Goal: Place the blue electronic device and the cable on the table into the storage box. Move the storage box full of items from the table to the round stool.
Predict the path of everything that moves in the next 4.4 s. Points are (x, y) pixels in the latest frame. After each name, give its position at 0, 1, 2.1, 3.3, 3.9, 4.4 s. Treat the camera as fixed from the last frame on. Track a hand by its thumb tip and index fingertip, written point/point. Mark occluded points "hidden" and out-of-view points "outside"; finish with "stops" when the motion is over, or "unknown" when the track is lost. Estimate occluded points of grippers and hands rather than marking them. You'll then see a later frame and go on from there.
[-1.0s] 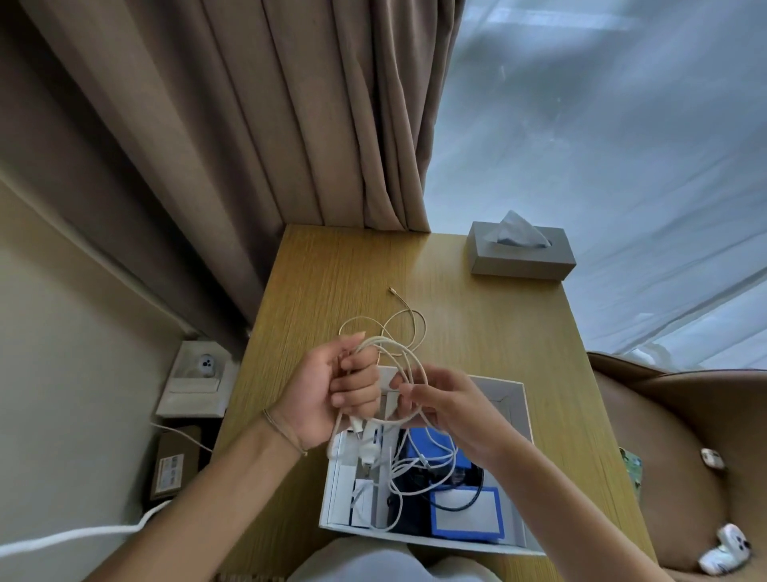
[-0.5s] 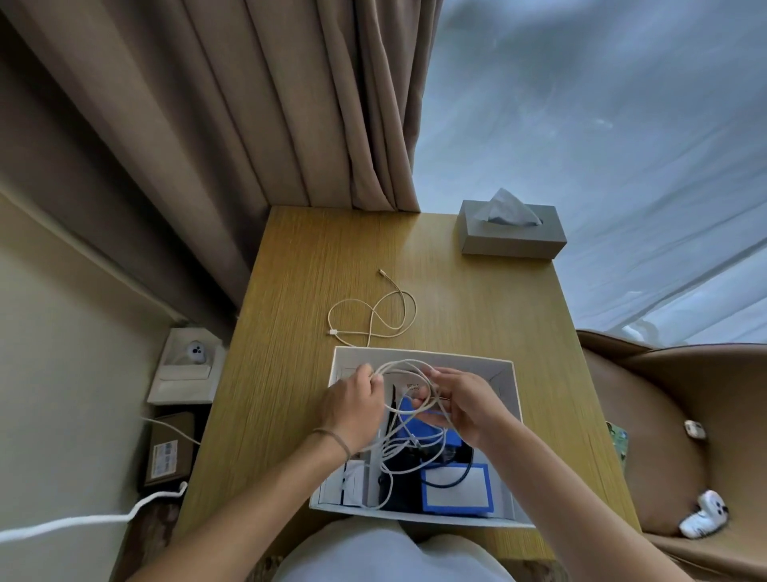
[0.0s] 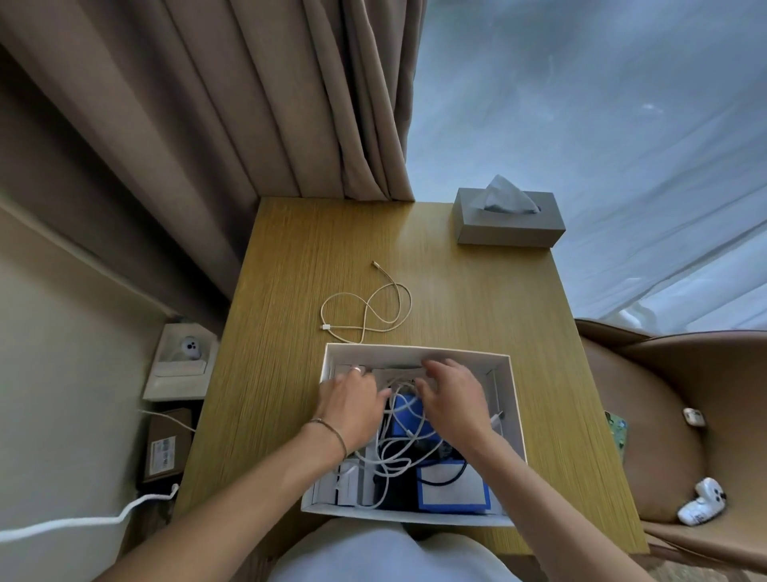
thin cream cable: (369, 308) (374, 305) (393, 267) (452, 387) (464, 392) (464, 392)
left hand: (389, 380)/(371, 387) (372, 329)/(354, 312) (384, 254)/(398, 250) (319, 372)/(330, 365) (318, 402)/(315, 389) (320, 413)/(307, 443)
right hand: (418, 376)/(421, 366) (423, 297)/(409, 296) (367, 287)/(400, 228) (450, 406)/(467, 396) (471, 401)/(488, 357) (492, 429)/(520, 451)

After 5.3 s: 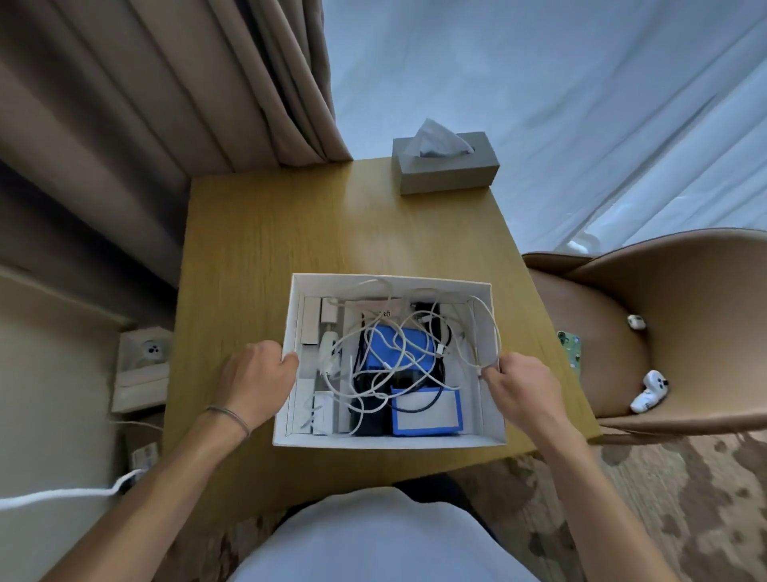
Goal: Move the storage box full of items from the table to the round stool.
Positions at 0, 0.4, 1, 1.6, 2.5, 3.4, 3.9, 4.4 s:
white storage box: (391, 361) (431, 409) outside outside hidden hidden hidden hidden
white charger with cable: (367, 359) (401, 397) outside outside hidden hidden hidden hidden
thin cream cable: (455, 324) (520, 399) outside hidden hidden hidden hidden hidden
left hand: (288, 349)/(273, 377) (321, 358)/(294, 378) (482, 566)/(445, 577) outside unknown
right hand: (489, 361)/(501, 389) (545, 459)/(556, 501) outside unknown

